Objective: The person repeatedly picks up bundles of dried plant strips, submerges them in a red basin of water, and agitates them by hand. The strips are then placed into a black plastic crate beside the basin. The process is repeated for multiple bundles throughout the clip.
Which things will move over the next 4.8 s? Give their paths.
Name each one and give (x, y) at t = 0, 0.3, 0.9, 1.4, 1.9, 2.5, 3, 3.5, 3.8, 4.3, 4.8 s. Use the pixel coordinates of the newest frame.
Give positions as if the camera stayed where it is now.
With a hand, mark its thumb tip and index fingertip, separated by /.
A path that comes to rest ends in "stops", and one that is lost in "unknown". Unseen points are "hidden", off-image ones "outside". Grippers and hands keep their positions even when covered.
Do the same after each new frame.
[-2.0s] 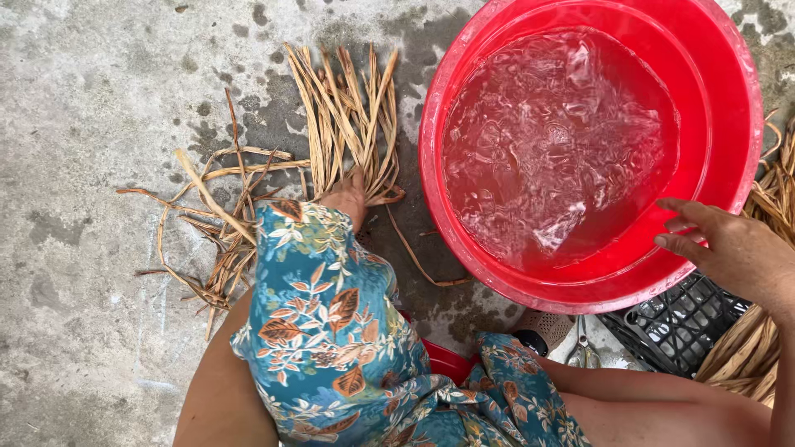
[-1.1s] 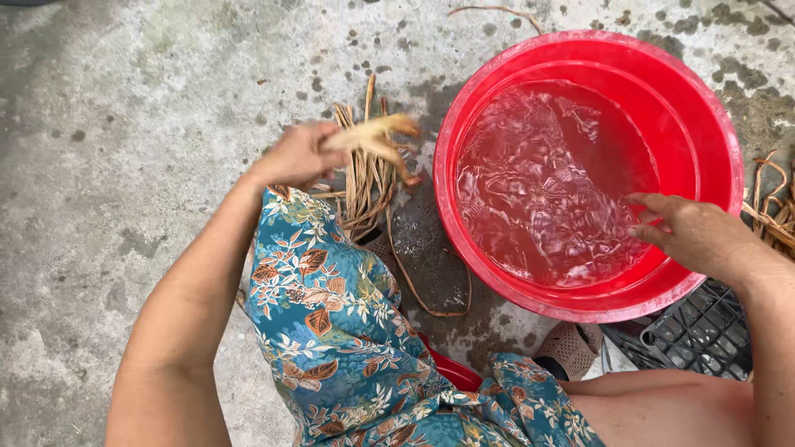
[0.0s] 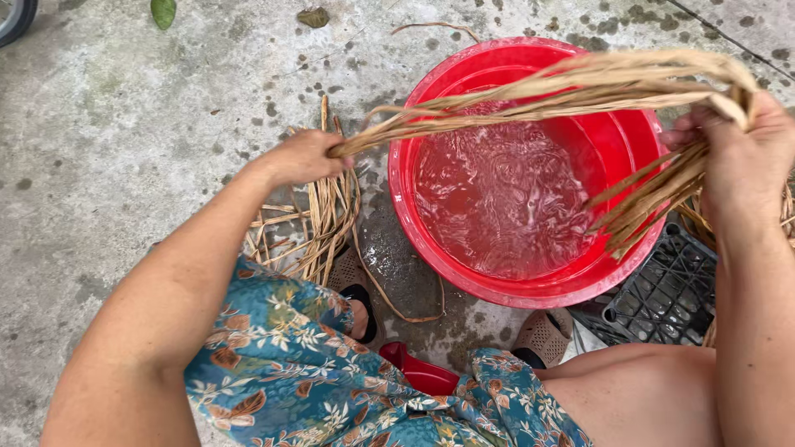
bundle of dried plant strips: (571, 89) (544, 48) (499, 141) (494, 130) (499, 128) (488, 128) (492, 137) (504, 196) (507, 197) (494, 181) (483, 180)
left hand: (349, 167)/(346, 167) (261, 70)/(229, 35) (387, 181)/(390, 148) (484, 224)/(476, 206) (496, 185)/(492, 209) (486, 168)/(505, 186) (504, 193)/(501, 208) (518, 267)/(529, 271) (465, 252)/(465, 244) (495, 184)/(497, 194) (484, 174)/(505, 190)
right hand: (703, 106)/(697, 96) (695, 88)/(698, 83) (490, 216)/(512, 205) (484, 222)/(491, 213) (494, 198)/(496, 202) (481, 192)/(479, 187) (505, 194)/(496, 207) (523, 224)/(526, 224) (500, 211)/(512, 204) (506, 186)/(504, 186) (493, 198)/(496, 185)

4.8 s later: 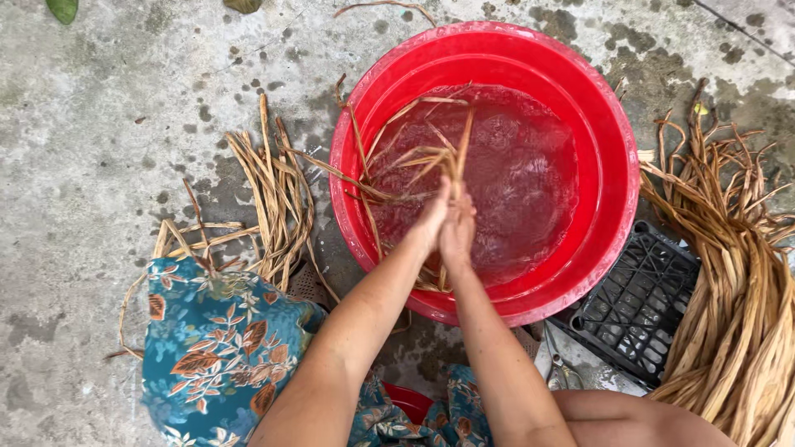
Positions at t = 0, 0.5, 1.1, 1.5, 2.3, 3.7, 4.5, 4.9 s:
bundle of dried plant strips: (445, 180) (466, 193) (411, 208) (416, 210) (446, 256) (404, 252) (397, 240) (408, 253)
left hand: (445, 174)/(469, 188) (499, 219)/(492, 235) (431, 167)/(451, 197) (466, 177)/(478, 193) (501, 282)/(479, 295) (481, 218)/(484, 228) (447, 179)/(462, 180) (478, 208)/(445, 191)
right hand: (455, 200)/(459, 183) (494, 176)/(489, 185) (434, 197)/(443, 191) (469, 193)/(473, 188) (499, 220)/(511, 202) (496, 198)/(494, 198) (447, 186)/(454, 167) (527, 187)/(520, 188)

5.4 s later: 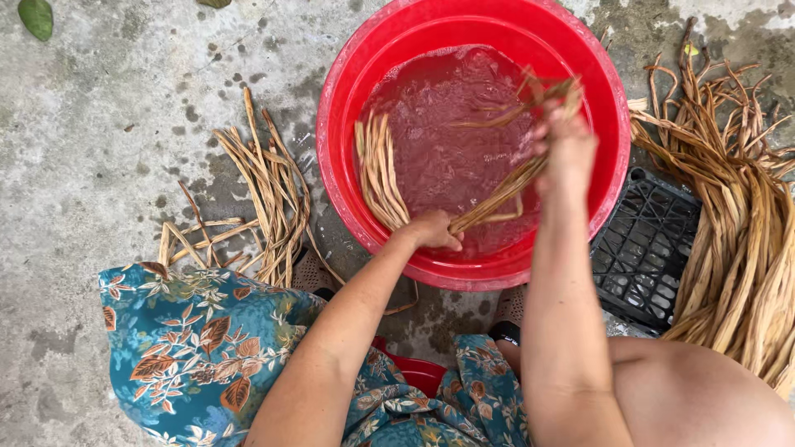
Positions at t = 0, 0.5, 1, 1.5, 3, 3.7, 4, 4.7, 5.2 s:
bundle of dried plant strips: (470, 219) (491, 82) (471, 116) (468, 120) (465, 101) (448, 101) (451, 120) (462, 121) (431, 119)
left hand: (470, 253)/(469, 236) (492, 129)/(462, 103) (462, 186)/(458, 187) (445, 168)/(436, 173) (462, 146)/(481, 160) (428, 145)/(448, 157) (467, 164)/(459, 175) (479, 238)/(477, 219) (428, 133)/(451, 132)
right hand: (559, 108)/(548, 105) outside (453, 192)/(451, 189) (438, 193)/(438, 187) (468, 153)/(472, 144) (429, 162)/(436, 153) (446, 171)/(443, 169) (452, 173)/(454, 174) (425, 158)/(427, 151)

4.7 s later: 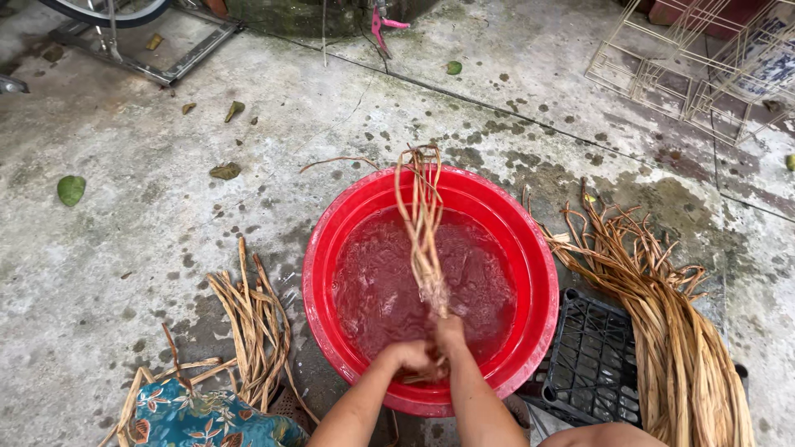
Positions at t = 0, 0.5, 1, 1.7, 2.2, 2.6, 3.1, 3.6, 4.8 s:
bundle of dried plant strips: (426, 261) (400, 260) (402, 262) (451, 289) (408, 275) (404, 274) (431, 301) (455, 308) (413, 262)
left hand: (452, 364)/(449, 346) (398, 271)/(418, 270) (406, 272)/(425, 274) (461, 355)/(461, 355) (412, 274)/(433, 282) (403, 271)/(429, 277) (454, 331)/(453, 330) (448, 314)/(445, 326) (430, 319)/(417, 316)
right hand: (423, 304)/(425, 305) (397, 292)/(399, 286) (408, 287)/(410, 275) (432, 295)/(437, 295) (420, 283)/(424, 275) (410, 289)/(414, 277) (419, 303)/(418, 308) (470, 282)/(460, 292) (435, 303)/(435, 298)

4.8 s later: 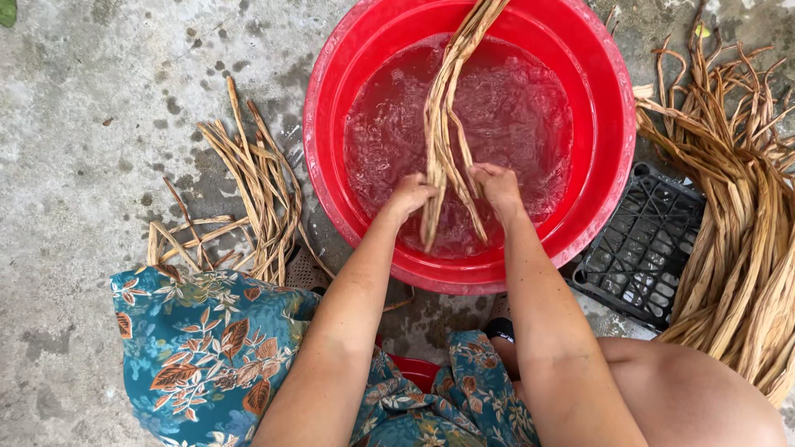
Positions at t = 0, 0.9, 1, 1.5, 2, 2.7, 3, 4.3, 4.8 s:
bundle of dried plant strips: (441, 112) (441, 119) (437, 114) (442, 111) (450, 119) (449, 107) (455, 118) (533, 166) outside
left hand: (456, 183)/(440, 177) (449, 174)/(442, 177) (454, 173)/(443, 177) (461, 205)/(460, 193) (458, 167)/(457, 183) (432, 174)/(439, 164) (457, 215)/(463, 211) (368, 100)/(373, 102) outside
right hand: (464, 164)/(464, 158) (445, 215)/(438, 207) (435, 225)/(429, 220) (444, 182)/(443, 180) (423, 206)/(429, 204) (450, 174)/(449, 181) (429, 179)/(428, 186) (690, 214)/(672, 208) outside

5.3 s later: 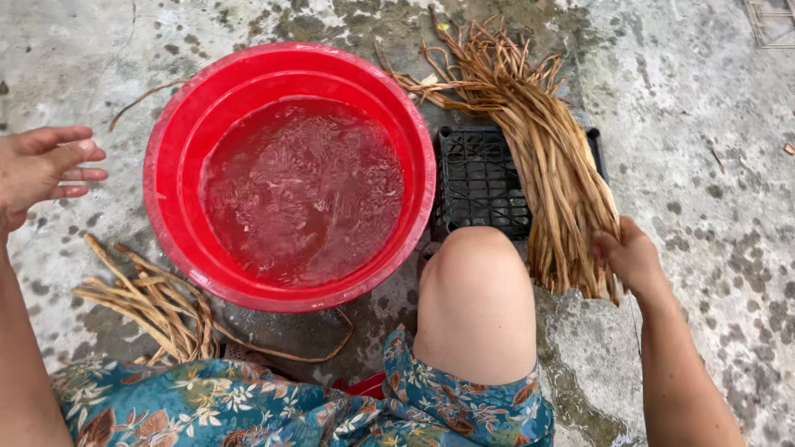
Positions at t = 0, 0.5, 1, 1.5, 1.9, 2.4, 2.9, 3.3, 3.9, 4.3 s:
bundle of dried plant strips: (161, 317) (161, 317) (161, 317) (129, 335) (116, 344) outside (30, 251) (205, 202) (159, 265) (171, 145)
left hand: (93, 142)/(89, 131) (57, 247)/(41, 237) (137, 324)/(139, 322) (245, 311)/(198, 326) (204, 317)/(190, 321) outside (157, 208)/(157, 176) (232, 227)/(236, 226) (225, 265)/(225, 243) (115, 302)/(115, 300)
right hand: (596, 235)/(599, 235) (532, 165)/(540, 135) (442, 153)/(427, 126) (441, 162)/(431, 142) (431, 159)/(423, 138) (387, 156)/(373, 134) (221, 170)/(199, 152) (329, 44)/(334, 52) (254, 227)/(213, 193) (328, 58)/(319, 57)

